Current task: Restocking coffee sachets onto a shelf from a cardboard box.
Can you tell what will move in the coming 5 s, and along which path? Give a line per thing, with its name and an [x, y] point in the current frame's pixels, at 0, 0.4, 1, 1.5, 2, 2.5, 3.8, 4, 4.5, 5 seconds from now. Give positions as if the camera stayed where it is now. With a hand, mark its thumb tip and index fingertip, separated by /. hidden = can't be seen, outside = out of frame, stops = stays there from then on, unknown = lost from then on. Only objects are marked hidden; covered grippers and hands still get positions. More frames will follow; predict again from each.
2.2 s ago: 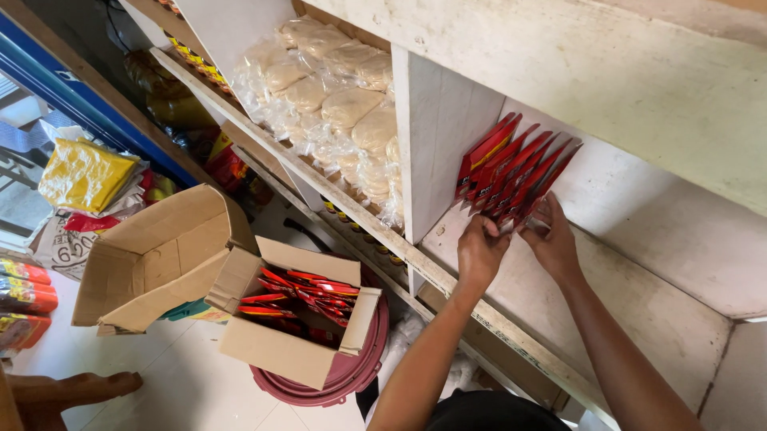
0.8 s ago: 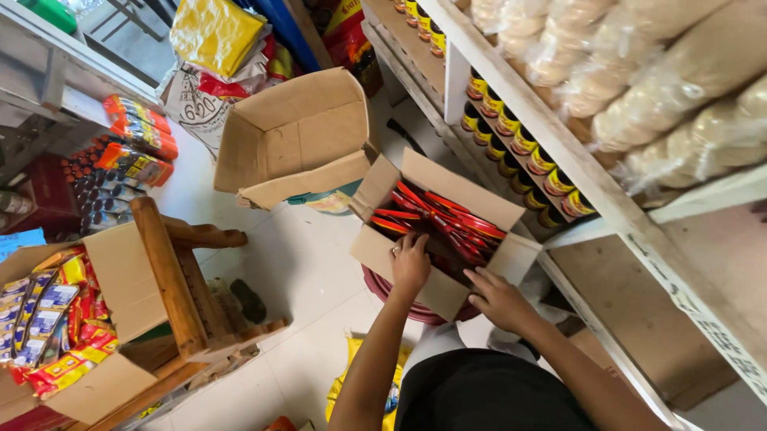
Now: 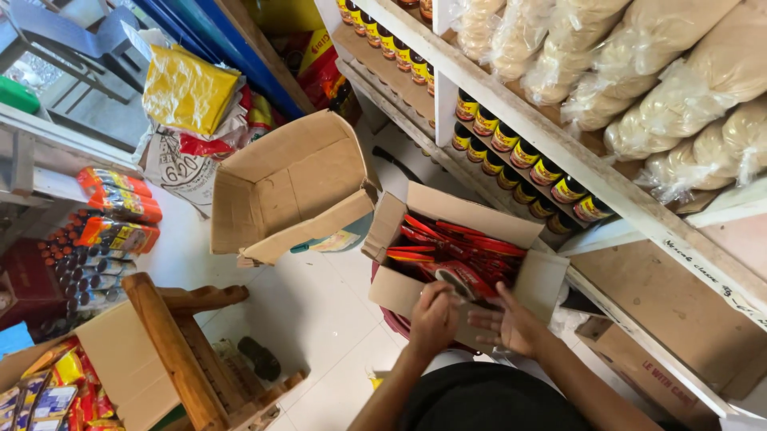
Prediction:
red Great Taste coffee sachet: [463, 283] [488, 286] [539, 314] [545, 315] [544, 288] [559, 274] [657, 288] [670, 293] [698, 286] [722, 291]
left hand: [454, 302]/[457, 302] [481, 358]/[481, 340] [542, 302]/[535, 295] [532, 284]/[528, 290] [544, 294]/[529, 278] [565, 293]/[550, 284] [624, 256]/[618, 291] [642, 257]/[640, 290] [657, 252]/[653, 286] [689, 260]/[680, 221]
right hand: [505, 284]/[482, 300] [523, 285]/[534, 258] [546, 287]/[552, 272] [547, 288]/[554, 304] [549, 326]/[567, 329] [573, 321]/[579, 308] [699, 272]/[681, 279] [728, 259]/[688, 266] [751, 253]/[715, 231] outside/[746, 279]

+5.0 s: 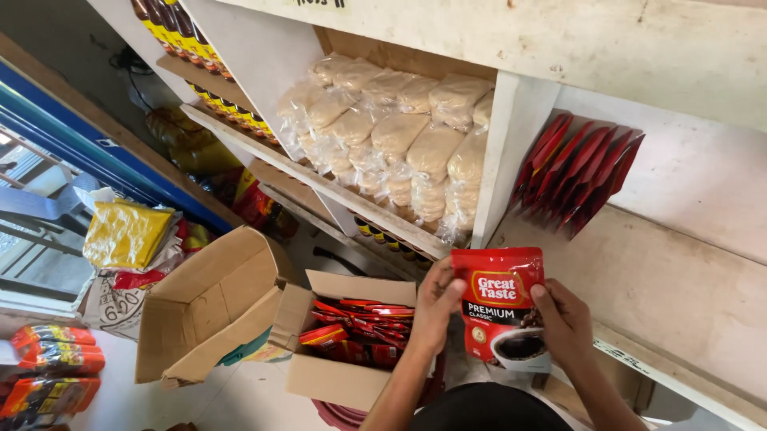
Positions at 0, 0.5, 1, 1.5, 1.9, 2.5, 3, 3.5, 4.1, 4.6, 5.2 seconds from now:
red Great Taste coffee sachet: [501, 308] [523, 306] [515, 276] [536, 265] [571, 230] [592, 208] [576, 201] [567, 207] [568, 207] [569, 207] [589, 194]
left hand: [462, 285]/[462, 256] [513, 318]/[515, 306] [515, 302]/[514, 288] [550, 311]/[545, 290] [574, 278]/[574, 265] [581, 255]/[578, 239] [569, 245]/[563, 238] [564, 244]/[552, 240] [567, 244]/[551, 243] [568, 248]/[550, 244] [571, 251]/[559, 246]
right hand: [537, 290]/[526, 297] [559, 265]/[547, 263] [543, 307]/[536, 298] [571, 311]/[563, 297] [600, 268]/[597, 243] [594, 231]/[604, 204] [578, 239]/[597, 204] [572, 234]/[591, 198] [578, 228]/[596, 190] [575, 231]/[593, 192] [586, 228]/[605, 192]

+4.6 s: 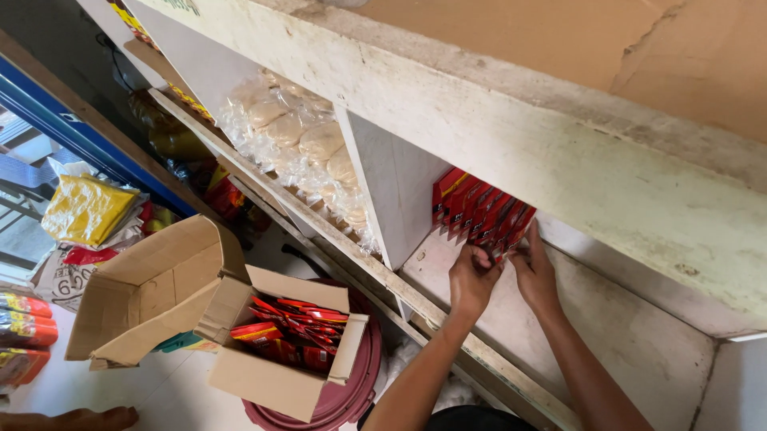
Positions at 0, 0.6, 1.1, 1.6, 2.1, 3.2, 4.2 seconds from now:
red Great Taste coffee sachet: [519, 231] [534, 222] [492, 227] stops
red Great Taste coffee sachet: hidden hidden hidden hidden hidden [337, 305] [330, 323]
left hand: [501, 268]/[486, 261] [503, 271]/[493, 265] [433, 343]/[441, 329] [330, 331]/[331, 303] [334, 333]/[338, 313] [317, 345]/[305, 301] [320, 320]/[324, 312]
right hand: [510, 253]/[535, 220] [523, 253]/[548, 222] [581, 317]/[572, 320] [326, 357]/[329, 336] [337, 364]/[345, 346] [351, 318]/[346, 317] [350, 319]/[353, 319]

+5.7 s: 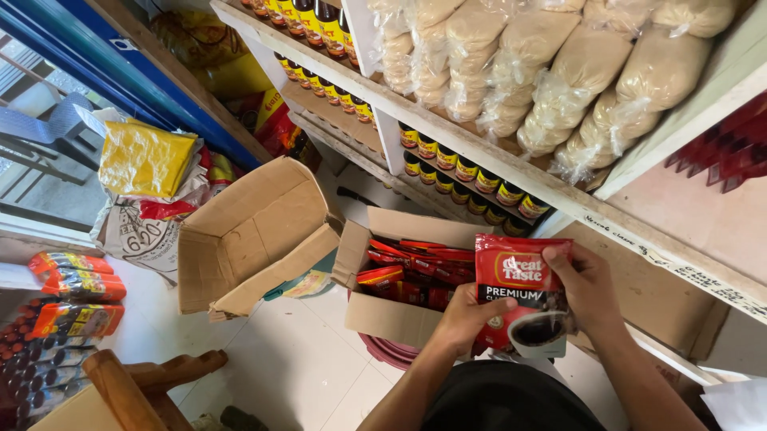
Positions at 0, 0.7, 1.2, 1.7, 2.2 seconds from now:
red Great Taste coffee sachet: [521, 296] [496, 268] [512, 276] [525, 298] [563, 298]
left hand: [519, 300]/[513, 296] [486, 272]/[484, 269] [509, 288]/[501, 276] [509, 302]/[515, 300] [546, 331]/[553, 323]
right hand: [539, 249]/[544, 269] [516, 297]/[518, 295] [537, 273]/[534, 267] [548, 272]/[544, 258] [606, 259]/[584, 261]

